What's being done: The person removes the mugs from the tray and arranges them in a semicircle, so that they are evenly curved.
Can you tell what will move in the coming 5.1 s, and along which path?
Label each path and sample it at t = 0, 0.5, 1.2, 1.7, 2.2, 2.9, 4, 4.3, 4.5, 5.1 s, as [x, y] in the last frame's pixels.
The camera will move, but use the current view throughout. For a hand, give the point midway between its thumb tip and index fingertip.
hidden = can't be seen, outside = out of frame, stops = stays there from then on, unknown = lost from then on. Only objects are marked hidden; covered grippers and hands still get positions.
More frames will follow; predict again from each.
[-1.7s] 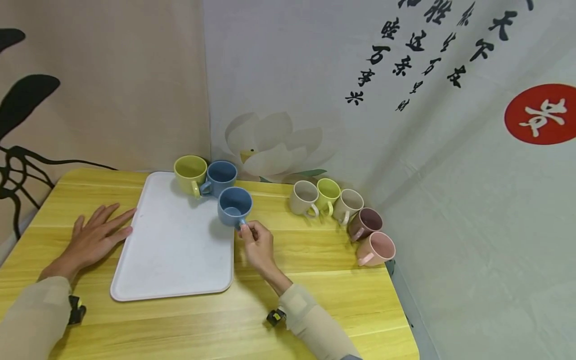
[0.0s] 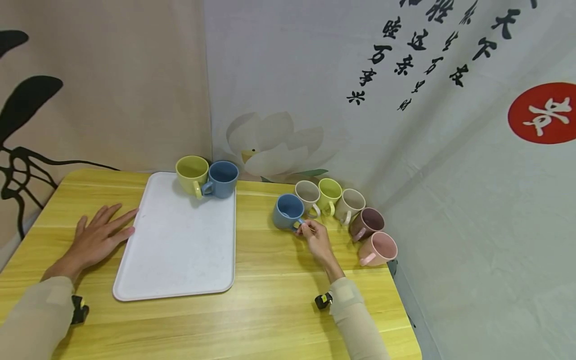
right hand: [295, 226] [297, 225] [299, 224] [298, 223] [302, 221] [294, 216] [226, 213] [215, 207] [211, 203] [202, 196]

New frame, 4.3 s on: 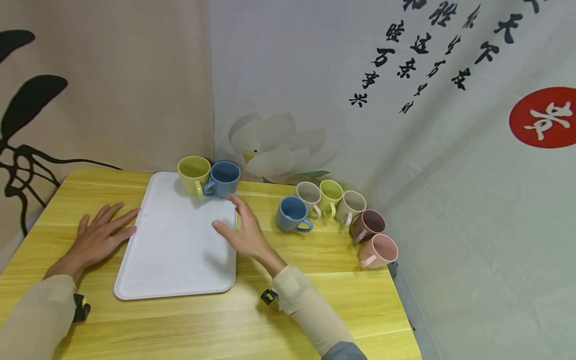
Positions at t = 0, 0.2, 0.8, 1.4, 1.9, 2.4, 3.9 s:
blue mug: [225, 179] [225, 179] [225, 179] [225, 179] [225, 177] [225, 180] [232, 189]
right hand: [217, 207] [213, 203] [204, 196] [198, 193] [198, 193] [212, 196] [234, 203]

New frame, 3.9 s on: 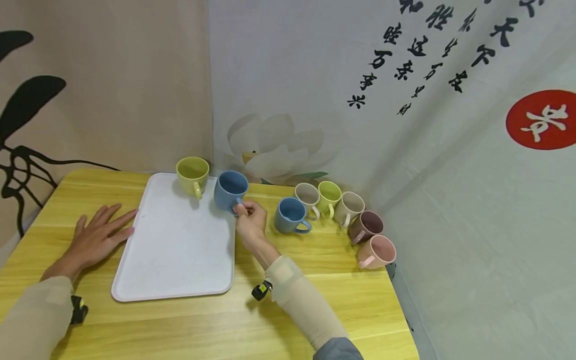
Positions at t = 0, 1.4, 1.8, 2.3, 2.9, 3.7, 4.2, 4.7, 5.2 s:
blue mug: [230, 190] [244, 224] [253, 235] [265, 238] [281, 239] [291, 240] stops
right hand: [232, 204] [259, 236] [270, 244] [282, 247] [296, 246] [305, 246] [306, 246] [307, 244] [308, 237]

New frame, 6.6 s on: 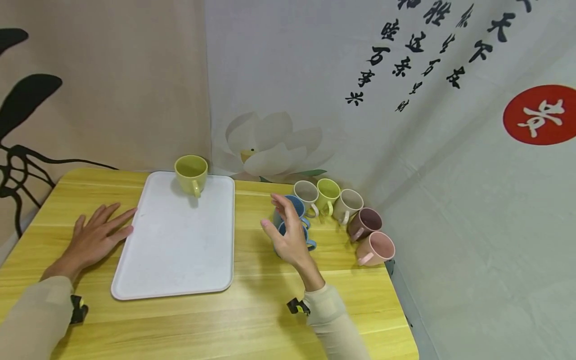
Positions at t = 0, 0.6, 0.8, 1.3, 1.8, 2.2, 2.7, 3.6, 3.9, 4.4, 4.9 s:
yellow-green mug: [191, 174] [191, 174] [191, 174] [191, 174] [191, 174] [191, 174] [191, 174] [192, 189] [190, 197] [196, 206] [204, 217]
right hand: [262, 206] [227, 198] [218, 194] [205, 188] [197, 186] [191, 189] [187, 191] [202, 198] [203, 205] [210, 215] [222, 227]

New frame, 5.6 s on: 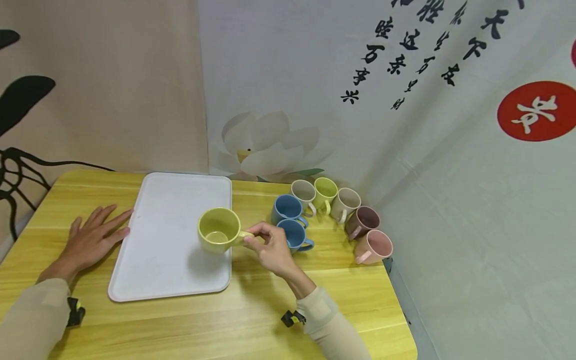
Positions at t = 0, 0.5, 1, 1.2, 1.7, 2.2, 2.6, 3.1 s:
yellow-green mug: [219, 230] [238, 241] [255, 254] [263, 257] [279, 267] [291, 267] [295, 268] [297, 268]
right hand: [239, 238] [258, 246] [274, 253] [281, 255] [295, 263] [307, 263] stops

